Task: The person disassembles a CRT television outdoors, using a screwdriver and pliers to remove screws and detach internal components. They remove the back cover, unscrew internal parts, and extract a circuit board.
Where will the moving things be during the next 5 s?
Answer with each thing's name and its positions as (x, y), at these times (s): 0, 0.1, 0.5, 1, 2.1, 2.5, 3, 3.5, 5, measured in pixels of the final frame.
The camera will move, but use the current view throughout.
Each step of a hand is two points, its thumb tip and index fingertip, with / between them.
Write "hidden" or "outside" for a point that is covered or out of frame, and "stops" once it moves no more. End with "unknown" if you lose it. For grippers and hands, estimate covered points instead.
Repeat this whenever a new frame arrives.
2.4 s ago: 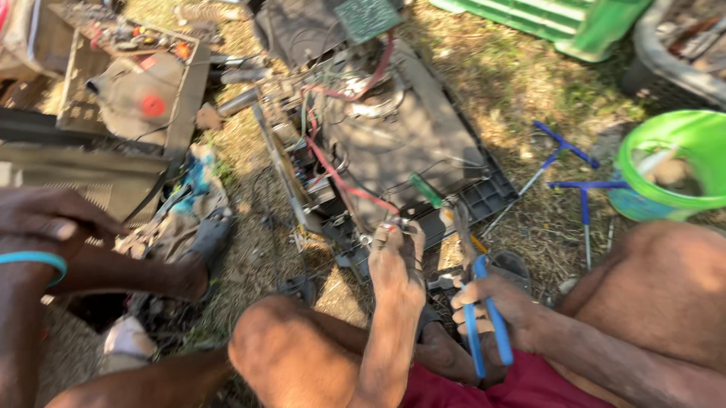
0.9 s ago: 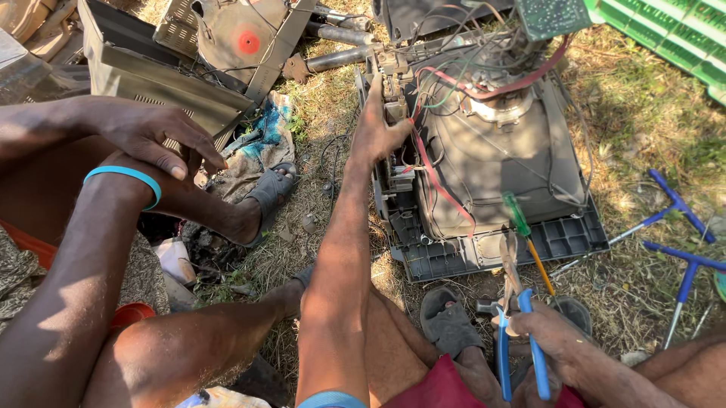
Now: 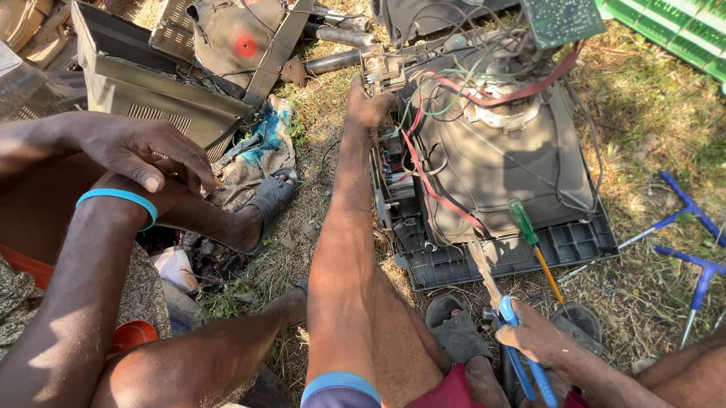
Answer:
blue-handled pliers: (501, 306) (500, 307) (509, 303) (530, 298) (472, 318) stops
large TV circuit board: (391, 127) (391, 126) (393, 127) (384, 150) (352, 190) (381, 162) (377, 181) (386, 182) (384, 163)
left hand: (392, 96)/(375, 71) (393, 96)/(376, 70) (400, 66)/(396, 49) (384, 138)/(333, 101) (269, 172)/(294, 142) (223, 163)/(224, 141) (189, 161)/(193, 138) (207, 132)/(181, 112) (183, 165)/(198, 151)
right hand: (499, 334)/(500, 309) (500, 335)/(502, 311) (511, 332)/(510, 314) (523, 318)/(527, 300) (427, 153)/(402, 163) (440, 166)/(428, 191) (483, 148)/(473, 155) (516, 197)/(530, 192) (408, 193)/(412, 189)

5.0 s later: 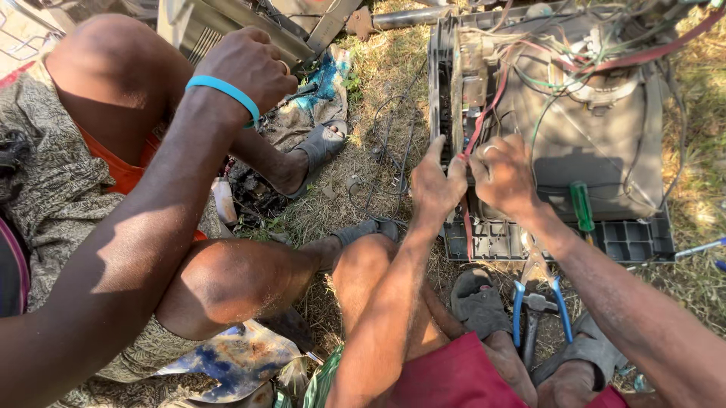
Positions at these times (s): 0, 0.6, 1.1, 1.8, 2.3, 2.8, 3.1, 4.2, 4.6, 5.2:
large TV circuit board: (465, 119) (468, 116) (457, 122) (470, 118) (476, 141) (476, 153) (473, 155) (472, 156) (468, 157) (489, 159)
left hand: (262, 91)/(277, 81) (238, 99)/(265, 93) (244, 105)/(275, 94) (268, 110)/(262, 99) (279, 111)/(263, 99) (266, 114)/(274, 109) (279, 108)/(289, 98) (416, 67)/(407, 38) (445, 111)/(449, 90) (480, 120)/(475, 89)
right hand: (471, 161)/(476, 157) (490, 166)/(477, 144) (506, 111)/(515, 85) (464, 93)/(487, 92) (474, 166)/(497, 146) (492, 151)/(498, 135) (492, 90)/(481, 76) (562, 122)/(556, 87) (487, 103)/(488, 88) (538, 112)/(528, 91)

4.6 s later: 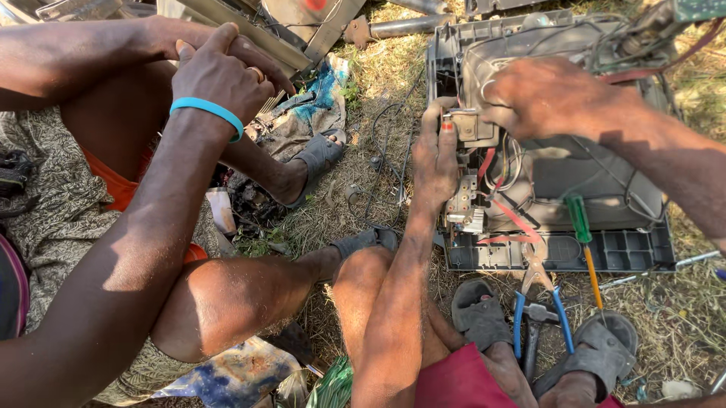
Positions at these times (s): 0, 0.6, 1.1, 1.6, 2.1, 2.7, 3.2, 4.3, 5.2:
large TV circuit board: (467, 170) (488, 172) (478, 169) (499, 181) (514, 198) (567, 215) (605, 250) (650, 254) (697, 255)
left hand: (444, 125)/(447, 103) (479, 133)/(473, 102) (459, 128)/(433, 86) (474, 115)/(465, 82) (466, 115)/(457, 113) (509, 195)/(492, 185) (573, 316)/(553, 277) (643, 249)/(635, 243) (644, 259)/(680, 247)
right hand: (485, 116)/(487, 101) (537, 126)/(527, 105) (499, 128)/(519, 119) (544, 169)/(545, 153) (559, 213)/(561, 185) (619, 210)/(608, 195) (579, 305)/(587, 252) (677, 280)/(691, 249) outside

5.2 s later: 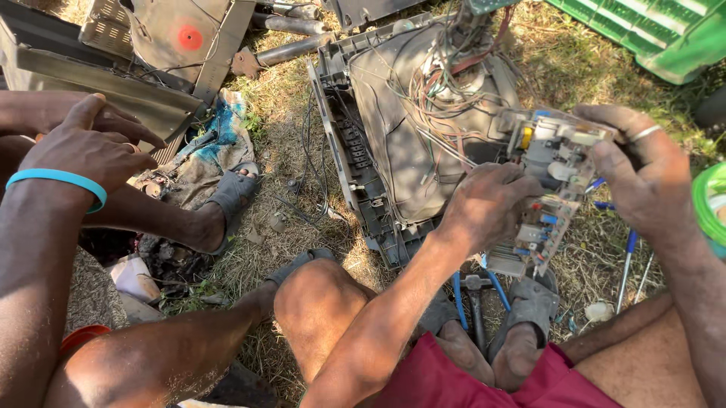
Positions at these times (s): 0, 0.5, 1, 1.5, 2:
large TV circuit board: (544, 193) (531, 196) (579, 182) (587, 182) (600, 175)
left hand: (515, 207)/(534, 190) (507, 206)/(516, 200) (500, 229)/(524, 201) (562, 244)/(555, 237) (516, 209)/(513, 205)
right hand: (600, 147)/(596, 117) (583, 146)/(584, 134) (653, 122)/(650, 101) (622, 130)/(670, 99) (641, 128)/(667, 110)

